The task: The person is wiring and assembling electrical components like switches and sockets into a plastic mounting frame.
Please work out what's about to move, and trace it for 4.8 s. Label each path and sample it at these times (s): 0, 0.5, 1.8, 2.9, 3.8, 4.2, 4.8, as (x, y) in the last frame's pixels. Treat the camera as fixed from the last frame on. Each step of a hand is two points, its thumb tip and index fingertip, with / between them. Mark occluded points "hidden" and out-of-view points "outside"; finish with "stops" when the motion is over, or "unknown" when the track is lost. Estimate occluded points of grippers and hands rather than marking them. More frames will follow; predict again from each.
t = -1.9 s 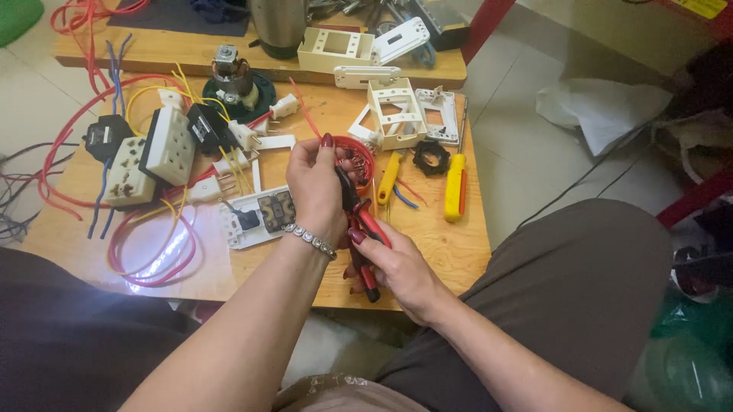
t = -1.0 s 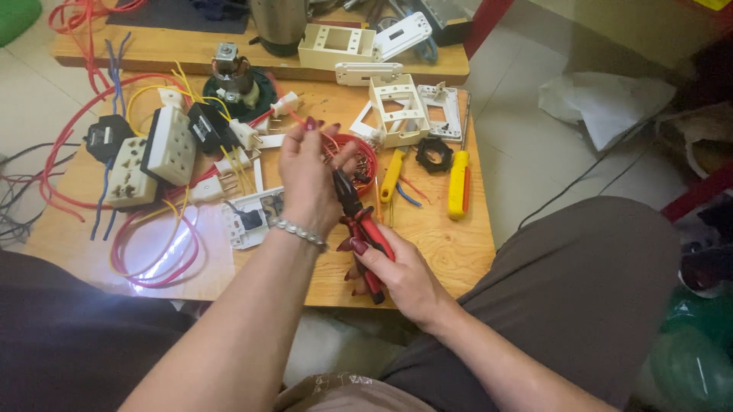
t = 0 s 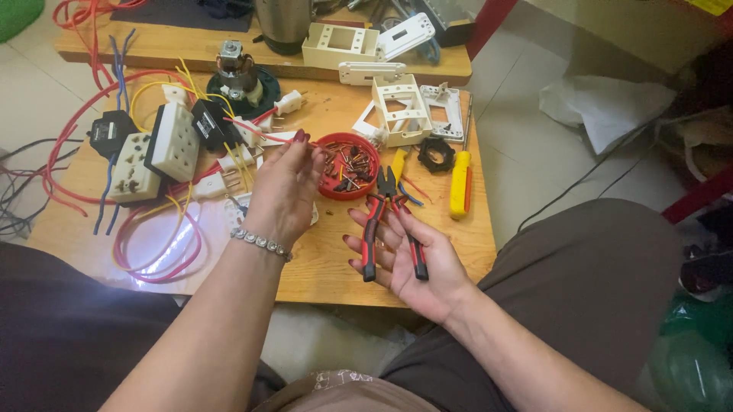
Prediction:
red and black pliers: (388, 220) (394, 213) (376, 212) (387, 206) stops
short red wire: (273, 137) (264, 164) (286, 137) (313, 156) (317, 156) (319, 156) (322, 150)
left hand: (300, 135)/(301, 138) (311, 141)/(311, 151) (335, 149)/(325, 142) (358, 172)/(350, 162) (364, 172)/(354, 164) (363, 168)/(362, 173) (359, 168)/(364, 172)
right hand: (405, 207)/(370, 200) (407, 204)/(380, 191) (380, 219)/(363, 211) (370, 220)/(369, 203) (374, 222)/(371, 212) (383, 230)/(379, 233) (374, 222)/(375, 219)

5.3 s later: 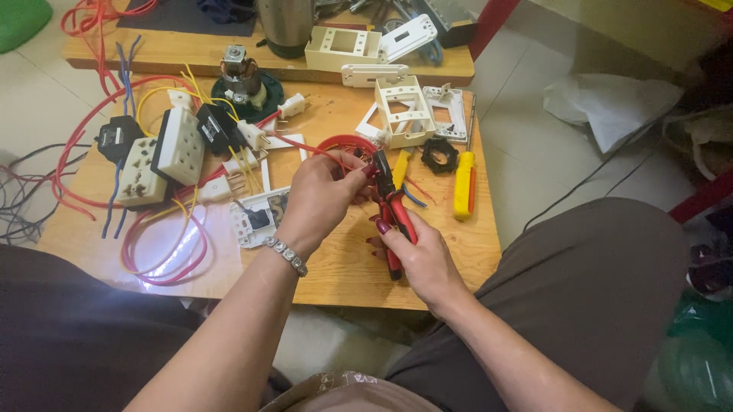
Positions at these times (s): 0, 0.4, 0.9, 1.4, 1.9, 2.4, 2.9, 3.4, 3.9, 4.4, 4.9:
red and black pliers: (392, 206) (391, 209) (389, 208) (388, 204) (385, 204) (384, 208) (373, 215) (371, 219) (365, 223) (364, 223) (372, 216)
short red wire: (321, 152) (333, 160) (342, 188) (323, 140) (319, 147) (320, 147) (298, 134) (305, 138) (300, 135) (301, 132) (344, 138)
left hand: (363, 178)/(366, 175) (364, 176)/(372, 172) (364, 173)/(370, 174) (359, 167)/(362, 177) (358, 168)/(360, 181) (354, 167)/(359, 180) (334, 151)/(326, 169) (336, 153)/(320, 165) (330, 153)/(311, 163) (331, 154)/(307, 162) (340, 131)/(338, 151)
right hand: (368, 227)/(371, 230) (379, 223)/(375, 228) (377, 223)/(373, 228) (377, 223)/(374, 220) (376, 222)/(373, 213) (376, 226)/(371, 217) (370, 234)/(364, 222) (366, 237)/(360, 223) (363, 241)/(354, 227) (368, 241)/(357, 228) (370, 232)/(362, 221)

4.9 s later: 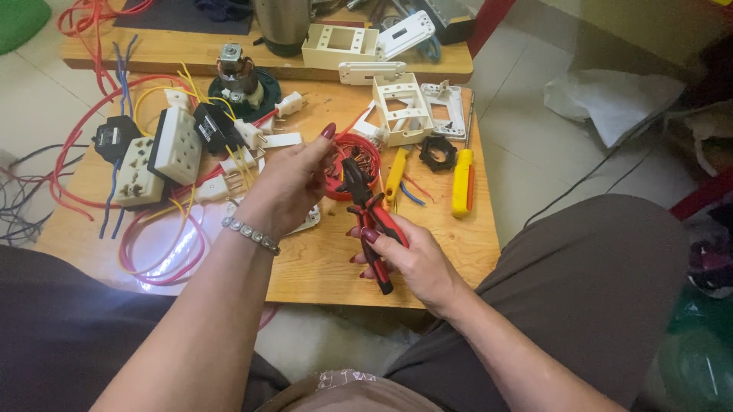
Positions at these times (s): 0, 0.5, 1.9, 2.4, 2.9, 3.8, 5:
red and black pliers: (369, 217) (367, 216) (365, 218) (387, 186) (392, 190) (381, 182) (381, 182)
short red wire: (340, 138) (325, 121) (315, 131) (277, 109) (299, 129) (354, 184) (419, 233)
left hand: (336, 132)/(335, 152) (329, 138)/(334, 141) (321, 137)/(328, 137) (286, 119)/(295, 122) (303, 145)/(315, 149) (358, 182)/(358, 189) (373, 200)/(379, 197)
right hand: (367, 233)/(359, 222) (364, 234)/(359, 231) (354, 236)/(350, 235) (394, 213)/(401, 174) (410, 222)/(409, 168) (409, 175)/(415, 110) (398, 194)/(395, 211)

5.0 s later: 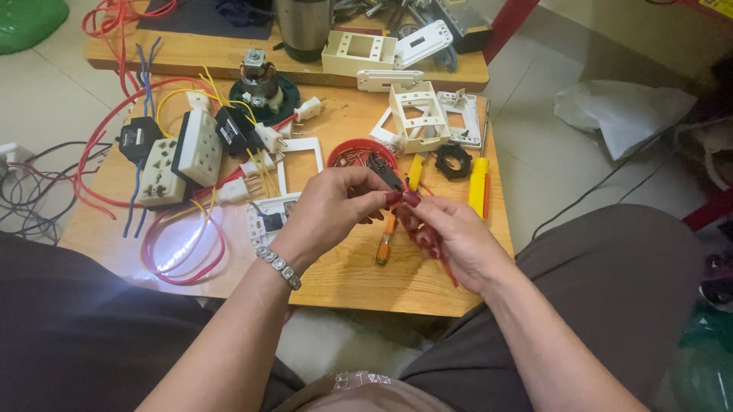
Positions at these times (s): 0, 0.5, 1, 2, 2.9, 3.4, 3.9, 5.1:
short red wire: (428, 235) (428, 232) (374, 219) (424, 228) (402, 204) (412, 232) (391, 207) (424, 222)
left hand: (384, 201)/(389, 198) (386, 201)/(391, 197) (369, 206)/(368, 207) (379, 186)/(381, 183) (375, 196)/(375, 198) (380, 189)/(382, 187) (380, 196)/(377, 198) (350, 146)/(366, 159)
right hand: (409, 195)/(404, 212) (412, 197)/(400, 219) (392, 231)/(387, 218) (411, 191)/(399, 206) (406, 200)/(407, 197) (401, 204)/(390, 217) (401, 217)/(398, 211) (420, 186)/(418, 177)

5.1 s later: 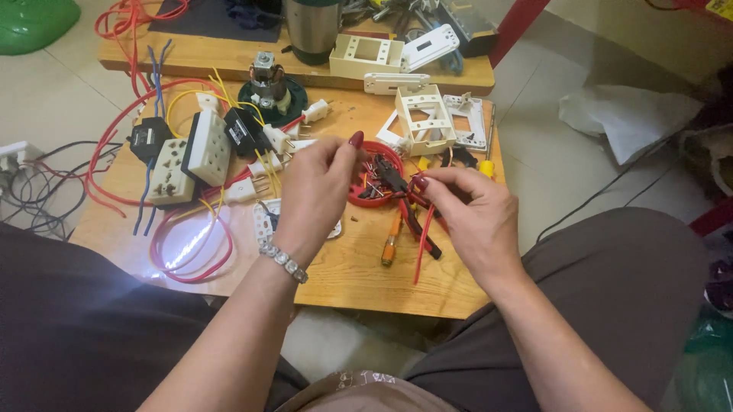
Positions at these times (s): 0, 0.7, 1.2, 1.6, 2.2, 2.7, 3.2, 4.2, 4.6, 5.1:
short red wire: (427, 223) (429, 237) (427, 237) (410, 256) (421, 254) (430, 244) (427, 232) (421, 209) (430, 206) (427, 196)
left hand: (354, 147)/(370, 161) (391, 176)/(392, 166) (378, 165)/(383, 179) (386, 185)/(401, 169) (384, 204)/(385, 198) (385, 193)/(385, 189) (386, 178)/(385, 176) (383, 162)/(385, 158) (380, 164)/(382, 168) (379, 164)/(382, 170)
right hand: (424, 187)/(421, 179) (422, 193)/(413, 186) (414, 199)/(408, 194) (394, 235)/(381, 228) (405, 246)/(386, 229) (403, 213)/(397, 213) (412, 192)/(404, 190) (426, 181)/(407, 173) (407, 193)/(404, 188) (417, 157)/(408, 190)

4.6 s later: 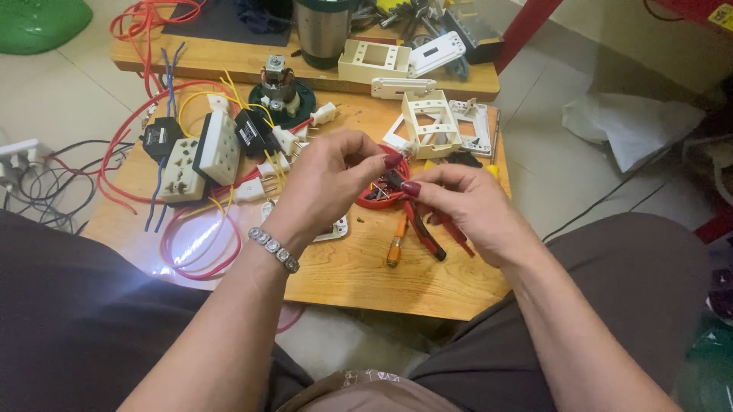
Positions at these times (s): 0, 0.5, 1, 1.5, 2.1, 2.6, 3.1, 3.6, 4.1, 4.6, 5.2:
short red wire: (433, 206) (430, 197) (397, 181) (403, 171) (406, 173) (402, 173) (397, 165) (397, 167) (402, 165) stops
left hand: (385, 164)/(386, 168) (384, 164)/(387, 171) (374, 174)/(380, 185) (384, 173)/(387, 160) (387, 166)/(391, 184) (376, 151)/(391, 178) (376, 153)/(389, 162) (387, 146)/(383, 162) (377, 151)/(399, 148) (382, 151)/(397, 151) (380, 152)/(396, 156)
right hand: (411, 193)/(408, 189) (421, 158)/(411, 190) (405, 183)/(402, 182) (413, 177)/(411, 174) (413, 179)/(413, 176) (416, 184)/(415, 185) (403, 181)/(402, 187) (400, 179)/(396, 188) (408, 179)/(405, 187) (399, 181)/(400, 194) (405, 174)/(407, 187)

